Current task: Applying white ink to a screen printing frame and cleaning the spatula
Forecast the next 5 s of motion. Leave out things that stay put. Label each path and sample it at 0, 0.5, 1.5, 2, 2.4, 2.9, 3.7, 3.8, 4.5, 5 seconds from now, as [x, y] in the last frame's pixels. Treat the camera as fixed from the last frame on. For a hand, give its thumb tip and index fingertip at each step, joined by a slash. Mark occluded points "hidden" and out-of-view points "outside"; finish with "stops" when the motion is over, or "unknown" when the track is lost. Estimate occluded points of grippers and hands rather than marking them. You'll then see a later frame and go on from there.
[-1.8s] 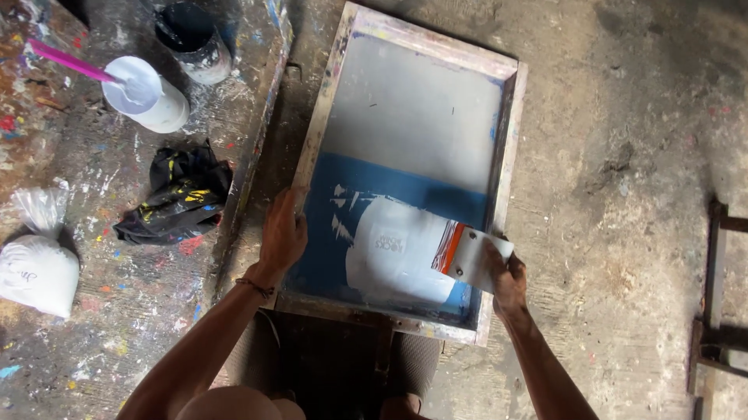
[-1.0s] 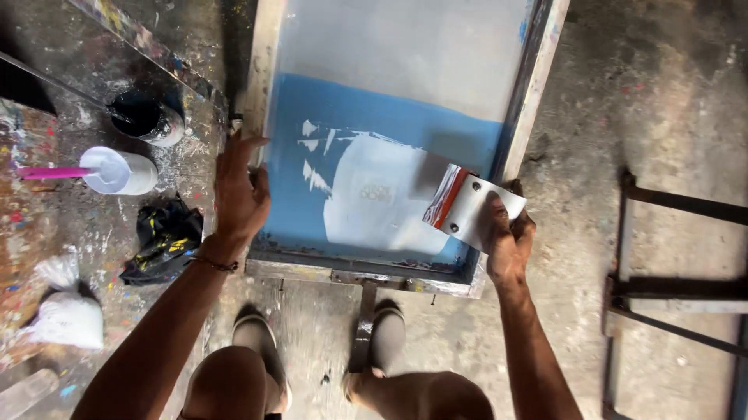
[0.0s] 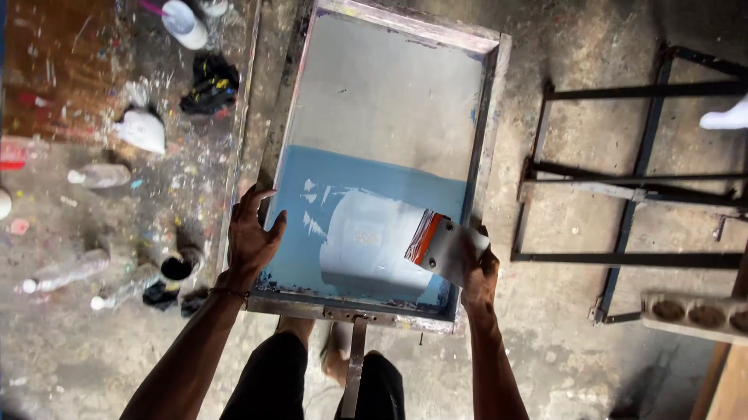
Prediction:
wooden screen printing frame: [376, 167] [369, 137] [446, 173] [455, 149] [458, 110] [375, 67] stops
metal squeegee with red blade: [446, 249] [424, 239] [432, 229] [432, 210] [432, 187] [402, 133] [228, 11] [201, 15] [193, 109] [205, 117]
clear plastic bottle: [126, 288] [126, 288] [126, 288] [126, 288] [126, 288] [126, 288] [126, 288] [126, 288] [88, 222] [227, 139]
left hand: [281, 213]/[274, 190] [291, 159]/[291, 136] [373, 147]/[382, 131] [383, 124]/[389, 106] [375, 90]/[385, 75] [378, 104]/[385, 95] [242, 40]/[238, 37] [222, 41]/[222, 40] [184, 126]/[198, 121] [184, 124]/[202, 117]
right hand: [462, 228]/[460, 229] [445, 257]/[451, 231] [450, 231]/[449, 236] [450, 212]/[443, 212] [449, 185]/[452, 182] [403, 139]/[406, 131] [235, 32]/[249, 24] [212, 27]/[222, 22] [137, 37]/outside [282, 110]/[251, 75]

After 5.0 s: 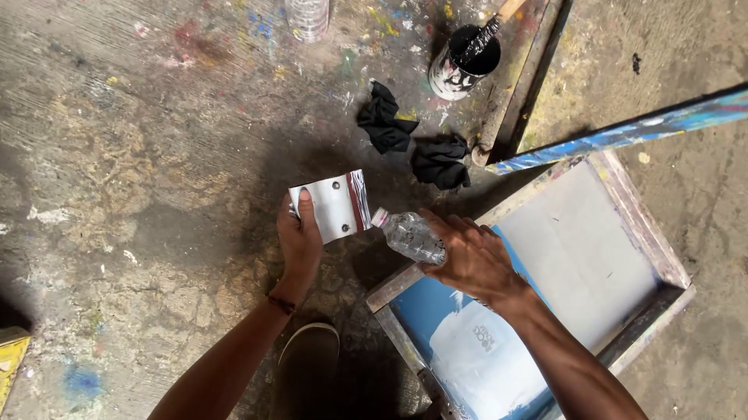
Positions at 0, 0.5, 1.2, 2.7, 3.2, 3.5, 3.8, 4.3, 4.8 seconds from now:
metal squeegee with red blade: [331, 207] [331, 215] [309, 207] [338, 156] [373, 164] [386, 157] [392, 162] [390, 151] [382, 143]
clear plastic bottle: [411, 236] [416, 243] outside [559, 9] stops
black rag: [385, 118] [385, 118] [385, 118] [400, 151] [427, 186] [435, 196] [403, 195] [397, 174] [388, 204]
left hand: [306, 193]/[319, 205] [304, 204]/[321, 211] [271, 202]/[291, 204] [304, 145]/[320, 149] [379, 149]/[368, 146] [385, 139]/[374, 145] [397, 144]/[386, 154] [399, 135]/[387, 152] [379, 123]/[369, 138]
right hand: [423, 265]/[422, 211] [426, 272]/[428, 224] outside [430, 145]/[431, 144] [447, 161]/[454, 165] [458, 178]/[456, 175] [424, 186]/[433, 181] [422, 164]/[431, 167] [415, 189]/[424, 189]

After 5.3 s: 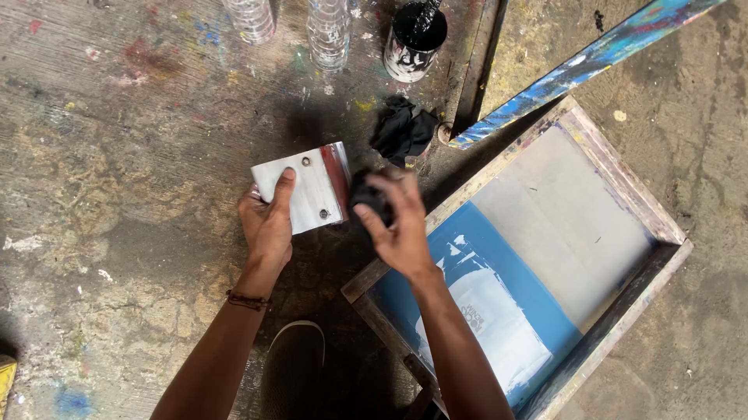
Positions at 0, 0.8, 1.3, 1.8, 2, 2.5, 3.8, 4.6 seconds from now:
metal squeegee with red blade: [302, 188] [314, 213] [322, 215] [301, 193] [306, 187] [330, 201] [333, 206] [307, 184]
black rag: [368, 198] [359, 197] [371, 222] [362, 228] [388, 216] [363, 216] [380, 208] [370, 202]
left hand: [297, 173]/[295, 187] [312, 190]/[308, 208] [314, 190]/[315, 208] [285, 177]/[288, 190] [283, 168]/[284, 185] [312, 192]/[310, 213] [318, 187]/[317, 211] [288, 173]/[291, 195]
right hand: [359, 198]/[372, 176] [360, 181]/[379, 182] [357, 200]/[381, 186] [352, 206]/[369, 201] [366, 210]/[383, 207] [357, 215]/[368, 216] [368, 198]/[381, 194] [364, 208]/[376, 199]

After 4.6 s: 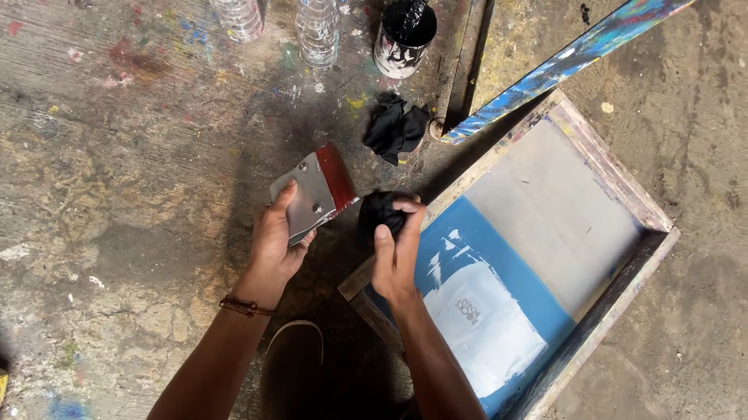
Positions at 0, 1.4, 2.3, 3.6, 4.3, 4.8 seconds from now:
metal squeegee with red blade: [313, 191] [375, 230] [374, 246] [317, 199] stops
black rag: [381, 215] [399, 221] [407, 235] [371, 217] [375, 189] [345, 239]
left hand: [294, 179]/[295, 202] [358, 218]/[352, 231] [359, 245]/[345, 241] [332, 199]/[382, 206] [336, 203]/[381, 186] [309, 185]/[365, 164]
right hand: [376, 221]/[387, 212] [389, 212]/[396, 207] [400, 222]/[403, 220] [360, 210]/[376, 205] [359, 183]/[369, 178] [329, 236]/[340, 239]

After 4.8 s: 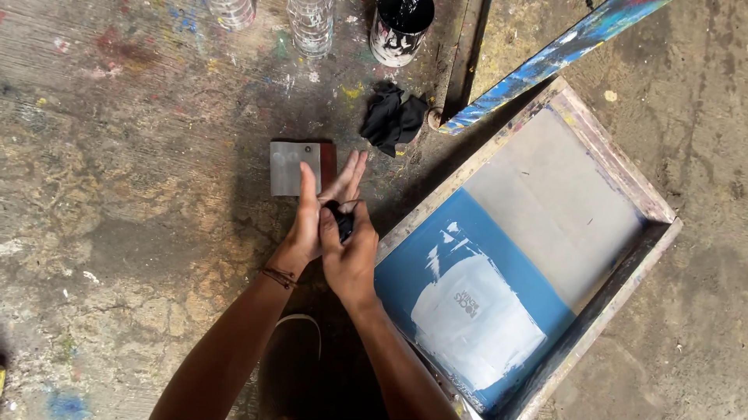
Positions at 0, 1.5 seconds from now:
black rag: [339, 219] [361, 221]
left hand: [302, 165]/[356, 148] [307, 193]/[293, 146]
right hand: [323, 216]/[334, 221] [372, 201]/[374, 208]

